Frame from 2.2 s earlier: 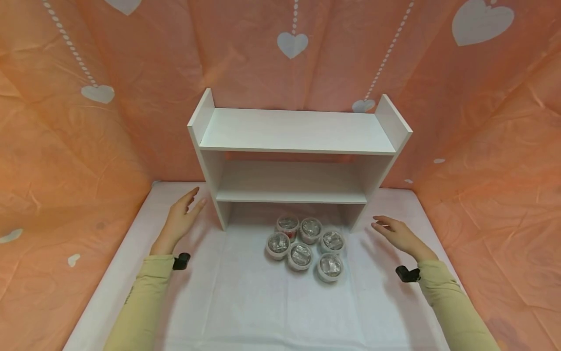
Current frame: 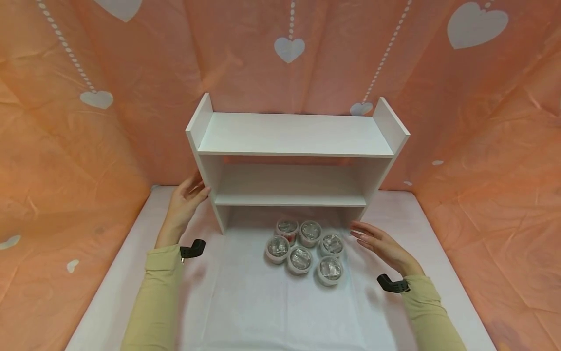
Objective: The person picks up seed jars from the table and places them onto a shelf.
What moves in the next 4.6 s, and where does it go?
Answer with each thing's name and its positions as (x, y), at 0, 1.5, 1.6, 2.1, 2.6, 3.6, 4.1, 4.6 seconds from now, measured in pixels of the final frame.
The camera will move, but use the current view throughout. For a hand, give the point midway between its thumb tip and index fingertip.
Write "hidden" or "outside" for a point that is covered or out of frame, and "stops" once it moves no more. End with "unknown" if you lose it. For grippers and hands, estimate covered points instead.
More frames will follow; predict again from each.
clear seed jar with teal label: (331, 246) (331, 246) (331, 246) (331, 246) (332, 245) (333, 244) (336, 241) (340, 239)
right hand: (354, 231) (335, 242) (335, 242) (332, 244) (331, 245) (333, 244) (336, 240) (340, 237)

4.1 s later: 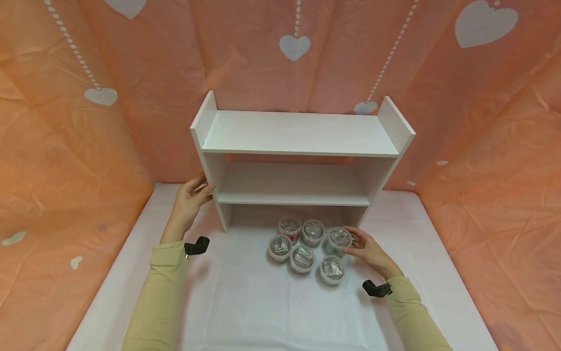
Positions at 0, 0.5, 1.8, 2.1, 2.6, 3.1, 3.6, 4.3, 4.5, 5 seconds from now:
clear seed jar with teal label: (338, 241) (343, 238) (339, 230) (335, 225) (323, 213) (308, 197) (300, 184) (280, 150) (276, 138) (266, 135)
right hand: (339, 240) (343, 237) (340, 228) (335, 223) (323, 210) (308, 194) (300, 181) (280, 142) (276, 131) (265, 126)

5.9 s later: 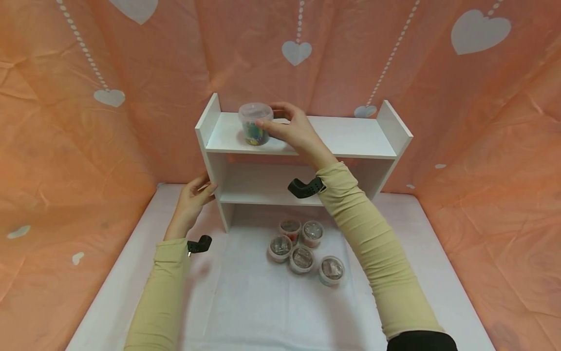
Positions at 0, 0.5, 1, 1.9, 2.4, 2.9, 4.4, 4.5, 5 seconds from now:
clear seed jar with teal label: (256, 124) (250, 123) (243, 121) stops
right hand: (259, 114) (257, 115) (249, 110) (270, 108) (297, 106) (319, 113) (337, 182) (336, 185) (335, 200)

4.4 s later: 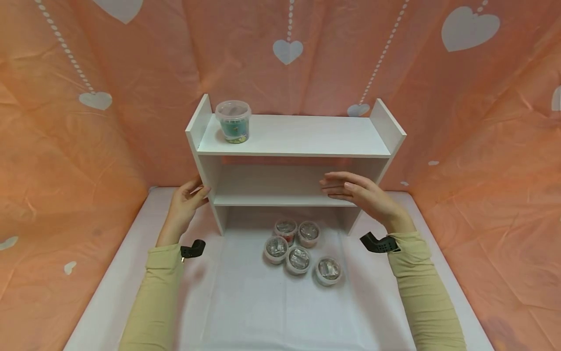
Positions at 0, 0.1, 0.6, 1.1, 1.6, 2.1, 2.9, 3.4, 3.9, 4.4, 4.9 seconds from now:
right hand: (331, 182) (331, 185) (330, 200) (336, 215) (337, 229) (337, 238) (330, 249) (327, 259) (325, 265) (325, 267) (324, 258)

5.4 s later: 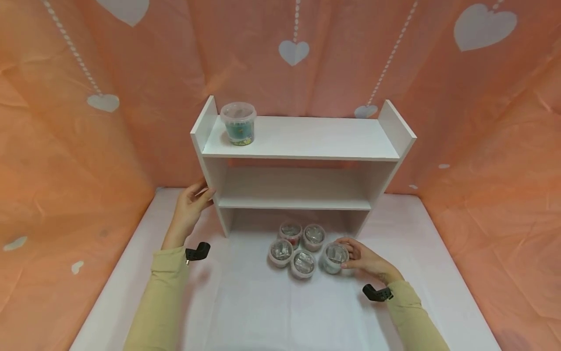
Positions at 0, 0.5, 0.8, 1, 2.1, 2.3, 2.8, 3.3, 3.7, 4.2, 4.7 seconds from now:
clear seed jar with teal label: (335, 257) (334, 248) (335, 246) (335, 246) (331, 238) (330, 237) (328, 233) (330, 221) (326, 215) (322, 212) (321, 209)
right hand: (334, 256) (333, 245) (334, 243) (334, 242) (329, 235) (328, 234) (327, 227) (329, 215) (326, 209) (322, 206) (320, 201)

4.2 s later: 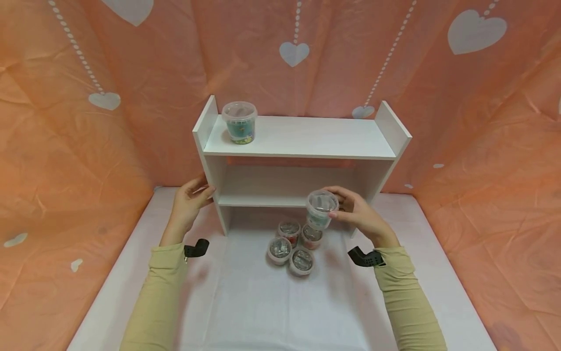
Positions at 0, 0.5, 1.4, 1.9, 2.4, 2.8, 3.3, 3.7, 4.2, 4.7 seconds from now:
clear seed jar with teal label: (321, 210) (320, 206) (316, 190) (314, 179) (313, 162) (311, 145) (308, 137) (305, 132) (301, 128) (296, 127)
right hand: (320, 203) (319, 199) (316, 182) (314, 171) (313, 154) (312, 135) (309, 128) (305, 123) (301, 118) (296, 117)

